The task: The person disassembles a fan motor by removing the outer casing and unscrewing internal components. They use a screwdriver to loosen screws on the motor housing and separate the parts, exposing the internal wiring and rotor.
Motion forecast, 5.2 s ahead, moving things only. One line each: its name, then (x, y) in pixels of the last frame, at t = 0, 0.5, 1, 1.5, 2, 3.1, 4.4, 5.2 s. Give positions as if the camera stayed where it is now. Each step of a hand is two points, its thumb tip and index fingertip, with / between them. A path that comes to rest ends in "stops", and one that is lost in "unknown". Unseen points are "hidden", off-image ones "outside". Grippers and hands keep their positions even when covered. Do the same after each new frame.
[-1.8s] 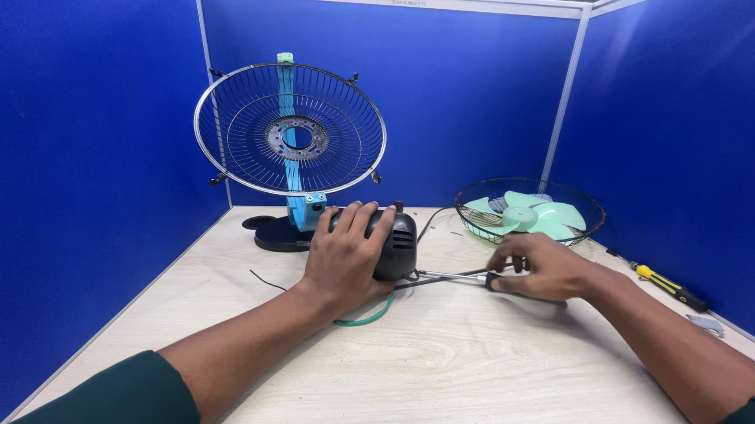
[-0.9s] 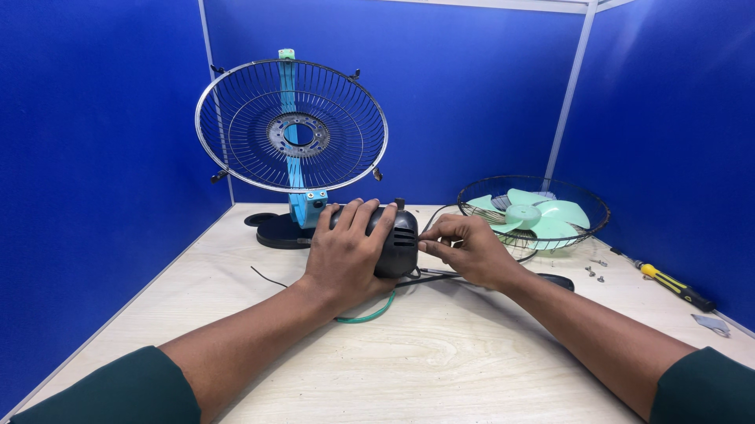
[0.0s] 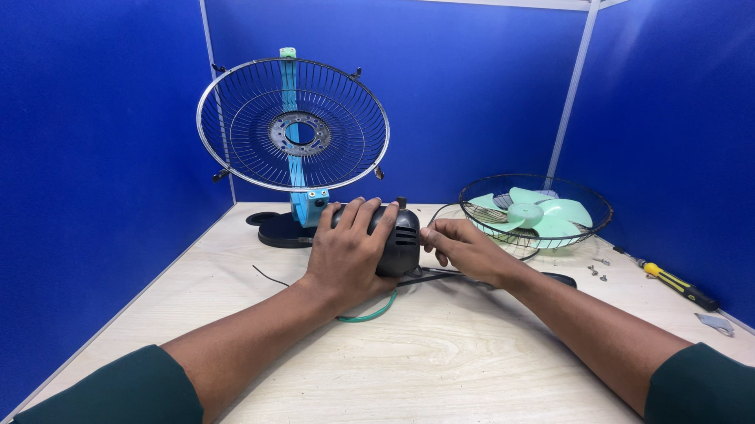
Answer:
black-handled screwdriver: (521, 278) (521, 278) (521, 278) (521, 278) (521, 278) (508, 244) (514, 236) (501, 235)
small casing screw: (421, 238) (421, 243) (423, 244) hidden hidden (434, 249) (430, 242) (425, 243)
left hand: (400, 280)/(392, 208) (399, 281)/(391, 208) (403, 284)/(394, 207) (415, 297)/(410, 213) (395, 285)/(391, 218) stops
right hand: (422, 232)/(419, 250) (421, 243)/(422, 257) (422, 242)/(426, 260) (425, 248)/(431, 262) (455, 272)/(458, 264) (490, 255)/(489, 247) (493, 266)/(489, 237) (491, 253)/(505, 234)

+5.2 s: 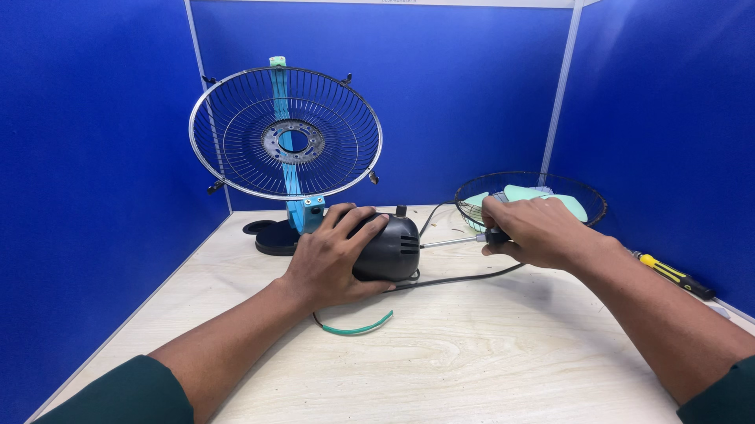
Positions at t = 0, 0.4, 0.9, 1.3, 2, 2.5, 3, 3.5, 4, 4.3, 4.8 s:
black-handled screwdriver: (495, 237) (492, 231) (493, 236) (491, 234) (486, 255) (488, 268) stops
small casing screw: (422, 246) (420, 246) (421, 247) (421, 246) (421, 250) (422, 248) (423, 246) (423, 251) (453, 232) (555, 227) (578, 265)
right hand: (490, 253)/(503, 233) (504, 242)/(503, 223) (498, 245)/(507, 223) (494, 242)/(499, 224) (475, 273)/(490, 253) (449, 257)/(449, 247) (421, 251)/(422, 248) (426, 255)/(428, 252) (458, 234)/(464, 240) (560, 226)/(564, 230) (580, 261)/(587, 261)

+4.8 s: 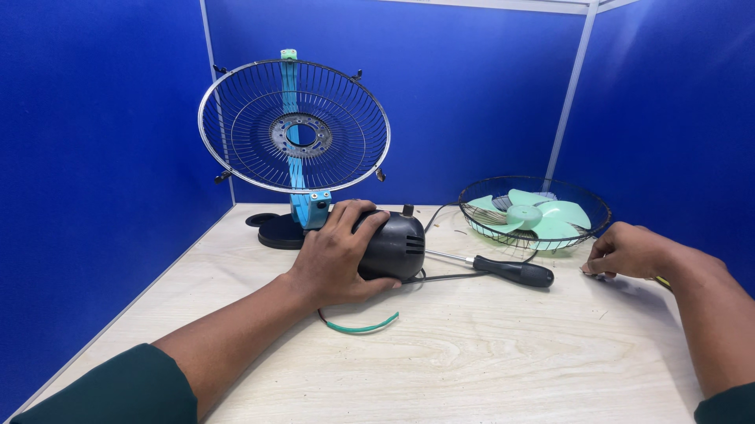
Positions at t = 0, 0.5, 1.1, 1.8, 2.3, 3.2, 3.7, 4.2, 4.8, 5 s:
black plastic motor casing: (386, 246) (387, 246) (390, 248) (403, 251) (420, 261) (479, 248) (482, 246) (482, 245) (468, 231) (462, 242)
metal fan motor with shaft: hidden hidden hidden (362, 254) (377, 262) (372, 260) (332, 262) (323, 259) stops
left hand: (395, 288)/(384, 217) (395, 288)/(384, 216) (397, 287)/(385, 215) (338, 260)/(341, 254) (346, 275)/(357, 271) (319, 267)/(326, 268) (293, 260)/(295, 266) (268, 263)/(266, 260) (404, 273)/(400, 271) (429, 266)/(423, 214)
right hand: (585, 268)/(593, 268) (455, 260)/(459, 219) (402, 285)/(412, 217) (429, 290)/(432, 221) (443, 301)/(433, 225) (502, 284)/(489, 215) (504, 279)/(497, 216) (502, 277)/(495, 214) (489, 246)/(501, 190) (479, 251)/(482, 194)

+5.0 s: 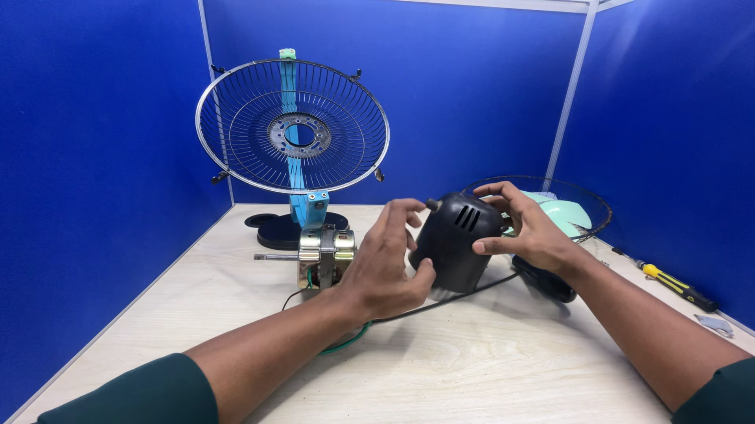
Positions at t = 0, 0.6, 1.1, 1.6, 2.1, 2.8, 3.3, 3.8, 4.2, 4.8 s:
black plastic motor casing: (458, 241) (436, 247) (422, 238) (420, 245) (422, 249) (427, 250) (420, 254) (414, 236) stops
black power cord: (462, 294) (462, 294) (462, 294) (465, 215) (487, 211) (502, 218) (584, 214) (541, 202) (500, 219) (502, 191)
left hand: (425, 266)/(419, 214) (440, 270)/(396, 201) (434, 269)/(394, 189) (430, 275)/(401, 194) (433, 278)/(403, 197) (441, 279)/(410, 198) (435, 282)/(404, 203) (440, 248)/(420, 179) (407, 312)/(404, 302) (485, 169)/(477, 166)
right hand: (475, 250)/(477, 194) (461, 252)/(458, 201) (452, 238)/(451, 212) (453, 216)/(452, 220) (488, 189)/(486, 197) (511, 185)/(503, 202) (605, 185)/(595, 189) (549, 166)/(540, 177) (504, 186)/(498, 198) (507, 171)/(497, 192)

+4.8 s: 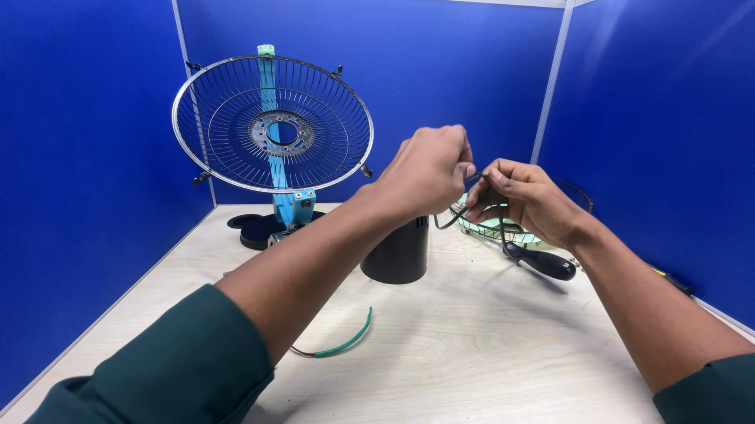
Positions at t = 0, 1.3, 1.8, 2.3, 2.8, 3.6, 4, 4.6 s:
black power cord: (474, 188) (459, 115) (468, 115) (523, 164) (537, 188) (507, 157) (519, 156) (528, 199)
left hand: (469, 167)/(461, 164) (383, 11)/(416, 25) (340, 33)/(364, 38) (491, 186)/(498, 178) (522, 231)/(503, 216) (503, 206)/(498, 139) (509, 221)/(526, 146) (478, 247)/(475, 236)
right hand: (492, 169)/(483, 190) (456, 200)/(462, 169) (509, 147)/(484, 170) (558, 150)/(545, 155) (559, 167)/(544, 163) (507, 175)/(489, 179) (520, 159)/(509, 166) (521, 200)/(545, 201)

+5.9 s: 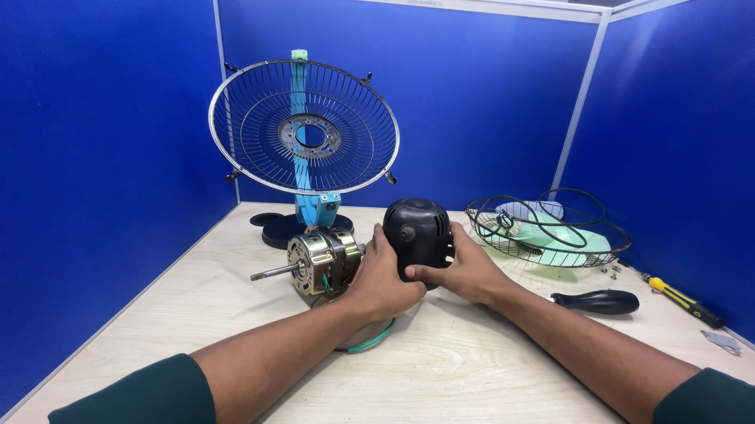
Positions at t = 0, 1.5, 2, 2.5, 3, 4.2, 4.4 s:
black plastic motor casing: (418, 241) (467, 200) (428, 234) (426, 227) (425, 203) stops
metal fan motor with shaft: (324, 263) (324, 263) (324, 263) (324, 263) (324, 263) (332, 264) (361, 265)
left hand: (416, 292)/(370, 225) (415, 299)/(381, 231) (419, 301)/(394, 236) (407, 299)/(399, 243) (418, 304)/(401, 248) (430, 306)/(426, 306) (436, 313)/(428, 311)
right hand: (408, 276)/(434, 230) (475, 208)/(475, 211) (432, 266)/(455, 238) (419, 274)/(399, 256) (419, 247)/(412, 235) (376, 269)/(370, 268) (406, 274)/(397, 273)

